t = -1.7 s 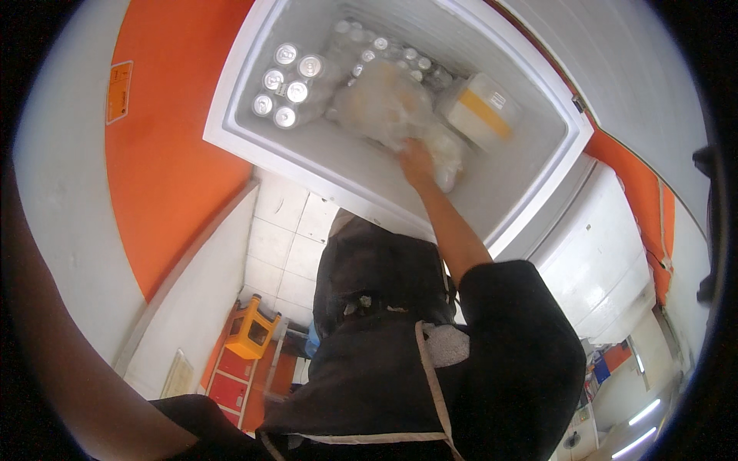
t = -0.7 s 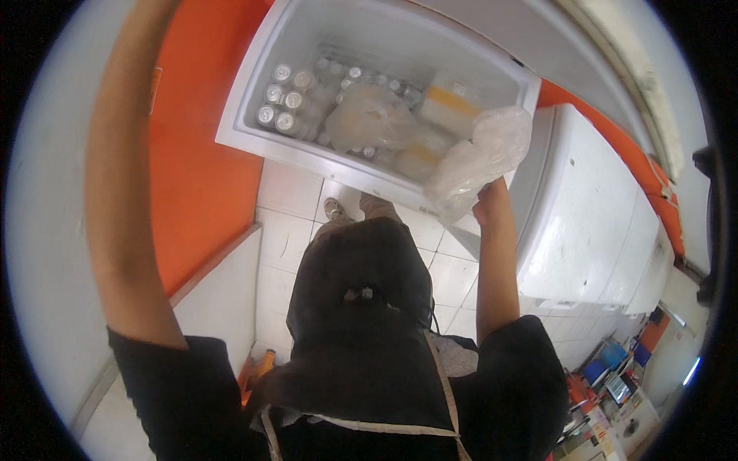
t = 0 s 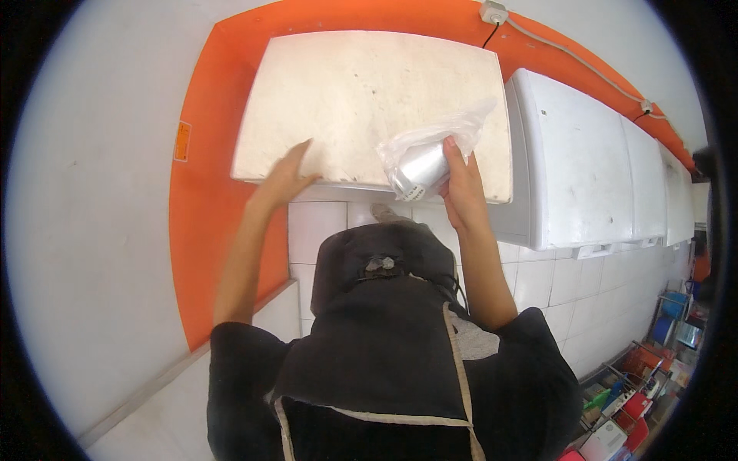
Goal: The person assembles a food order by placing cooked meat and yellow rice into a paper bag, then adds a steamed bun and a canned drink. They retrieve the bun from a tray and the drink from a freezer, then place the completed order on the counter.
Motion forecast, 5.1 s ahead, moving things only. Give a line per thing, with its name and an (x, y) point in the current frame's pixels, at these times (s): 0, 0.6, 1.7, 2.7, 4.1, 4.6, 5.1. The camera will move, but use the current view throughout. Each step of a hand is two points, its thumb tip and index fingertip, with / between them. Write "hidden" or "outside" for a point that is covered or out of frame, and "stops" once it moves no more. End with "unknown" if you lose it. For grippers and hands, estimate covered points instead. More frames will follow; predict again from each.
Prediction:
chest freezer lid: (375, 106) (363, 110) (363, 110) (362, 117) hidden hidden (396, 25)
pink-label can in a plastic bag: (424, 161) (376, 159) (368, 168) (279, 244) (434, 165) stops
left hand: (315, 173)/(312, 135) (337, 169)/(379, 152) (322, 193)/(362, 154) (267, 288)/(270, 240) (263, 106)/(251, 100) (269, 150)/(252, 140) (272, 161)/(253, 147)
right hand: (449, 139)/(444, 133) (408, 130)/(403, 119) (408, 125)/(385, 126) (368, 174)/(340, 154) unknown

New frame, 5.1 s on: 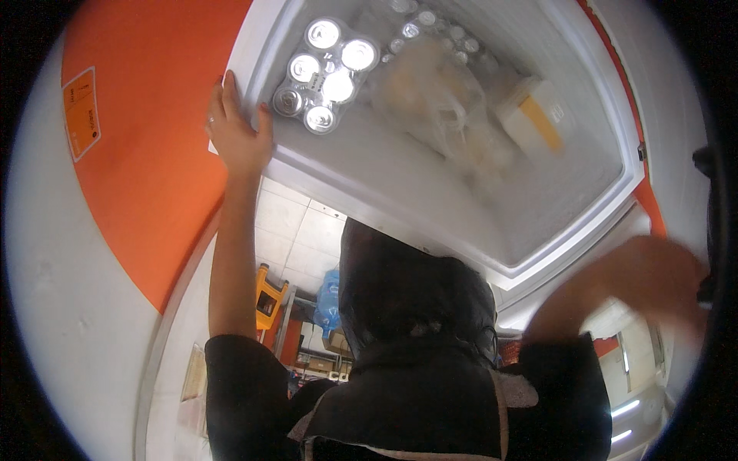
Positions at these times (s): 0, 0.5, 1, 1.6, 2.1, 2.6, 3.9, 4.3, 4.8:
translucent bag of yellowish food: (429, 92) (426, 92) (479, 175) (500, 163) (495, 172) (484, 155) (405, 117) stops
left hand: (264, 105)/(230, 73) (260, 107)/(229, 74) (263, 107)/(229, 74) (260, 109)/(229, 76) (261, 108)/(230, 75) (258, 110)/(229, 77) (266, 120)/(236, 85) (266, 123)/(232, 89) (259, 124)/(227, 87)

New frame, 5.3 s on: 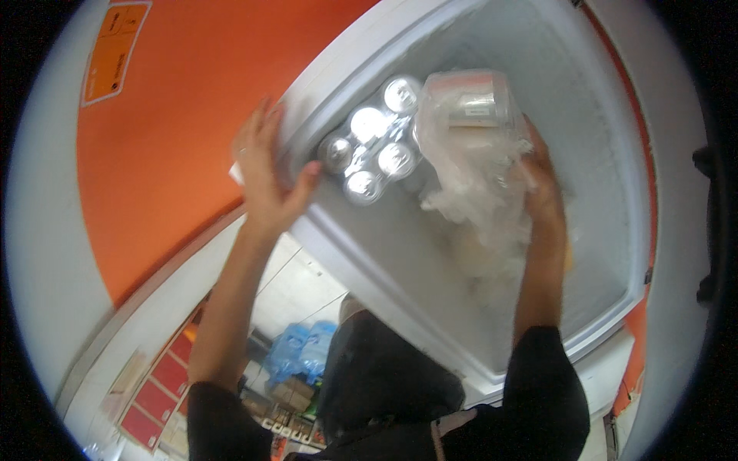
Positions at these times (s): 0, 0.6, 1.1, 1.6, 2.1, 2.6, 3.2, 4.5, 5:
chest freezer lid: (675, 150) (675, 150) (675, 150) (675, 150) (675, 150) (675, 150) (686, 237) (490, 54) (490, 54)
orange-label drink can: (467, 101) (379, 273) (377, 308) (389, 299) (396, 277) (324, 300) (325, 347) (386, 448) (426, 455)
plastic-wrapped silver can with white sticker: (482, 156) (451, 265) (475, 276) (480, 292) (495, 310) (489, 153) (441, 230) hidden hidden
left hand: (335, 164)/(291, 95) (383, 294)/(387, 222) (353, 342)/(397, 249) (377, 320)/(405, 235) (348, 273)/(423, 240) (292, 293)/(337, 268) (305, 341)/(336, 324) (397, 447)/(395, 447) (453, 447)/(447, 438)
right hand: (508, 170)/(505, 120) (427, 311)/(456, 220) (455, 302)/(492, 225) (466, 306)/(504, 233) (502, 314)/(506, 263) (506, 137)/(503, 139) unknown

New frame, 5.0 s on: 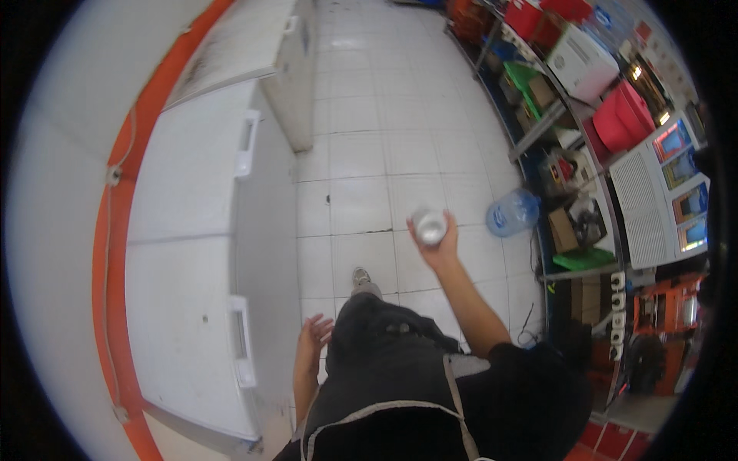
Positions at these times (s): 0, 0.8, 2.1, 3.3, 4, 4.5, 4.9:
orange-label drink can: (430, 227) (445, 68) outside outside outside outside outside
left hand: (305, 316)/(322, 314) (301, 190)/(298, 189) outside outside outside outside outside
right hand: (445, 219)/(425, 215) (454, 47)/(442, 46) outside outside outside outside outside

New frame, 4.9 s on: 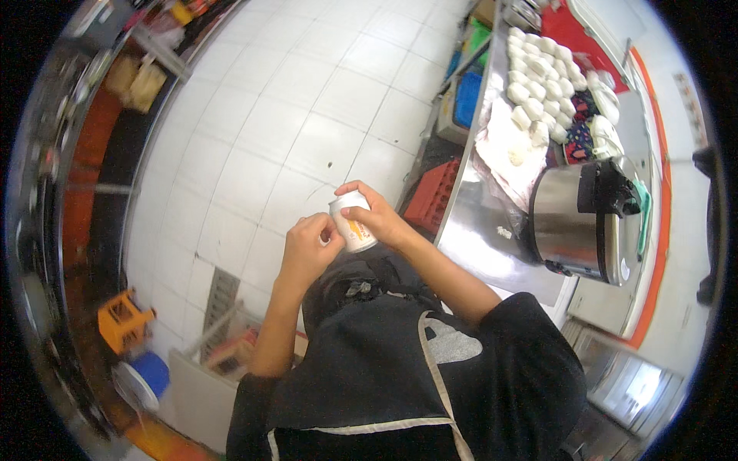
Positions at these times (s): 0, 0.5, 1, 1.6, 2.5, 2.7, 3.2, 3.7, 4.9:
orange-label drink can: (354, 221) (339, 95) (347, 16) outside outside outside hidden hidden hidden
left hand: (335, 232)/(327, 232) (323, 75)/(317, 74) outside outside outside outside outside outside outside
right hand: (343, 212)/(336, 193) (336, 68)/(330, 63) outside/(344, 0) outside outside outside outside outside outside

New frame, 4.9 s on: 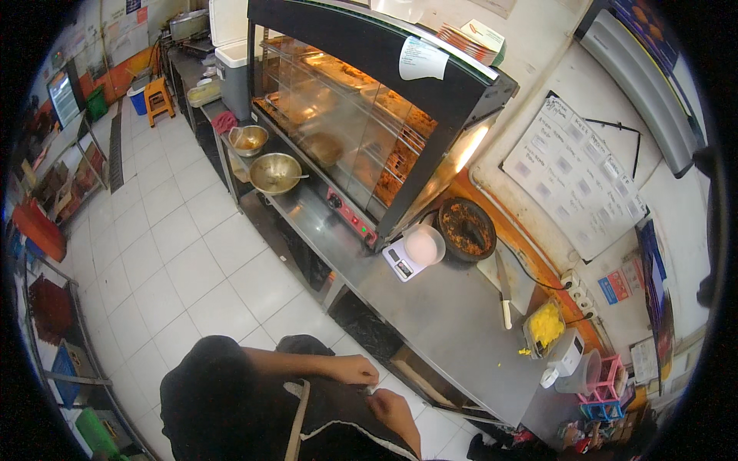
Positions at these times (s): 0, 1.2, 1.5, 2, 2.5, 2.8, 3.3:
small clear plastic bag: (370, 391) (396, 352) (423, 354) (378, 334) (356, 314) (347, 310) (344, 293)
left hand: (377, 383)/(368, 384) (389, 351)/(378, 357) (379, 327)/(377, 338) (371, 326)/(366, 335) (337, 312)/(336, 295) (350, 320)/(347, 301) (337, 285)/(340, 283)
right hand: (373, 398)/(377, 399) (406, 352)/(402, 357) (424, 360)/(425, 360) (410, 359)/(413, 354) (390, 331)/(384, 336) (344, 316)/(346, 315) (357, 286)/(366, 278)

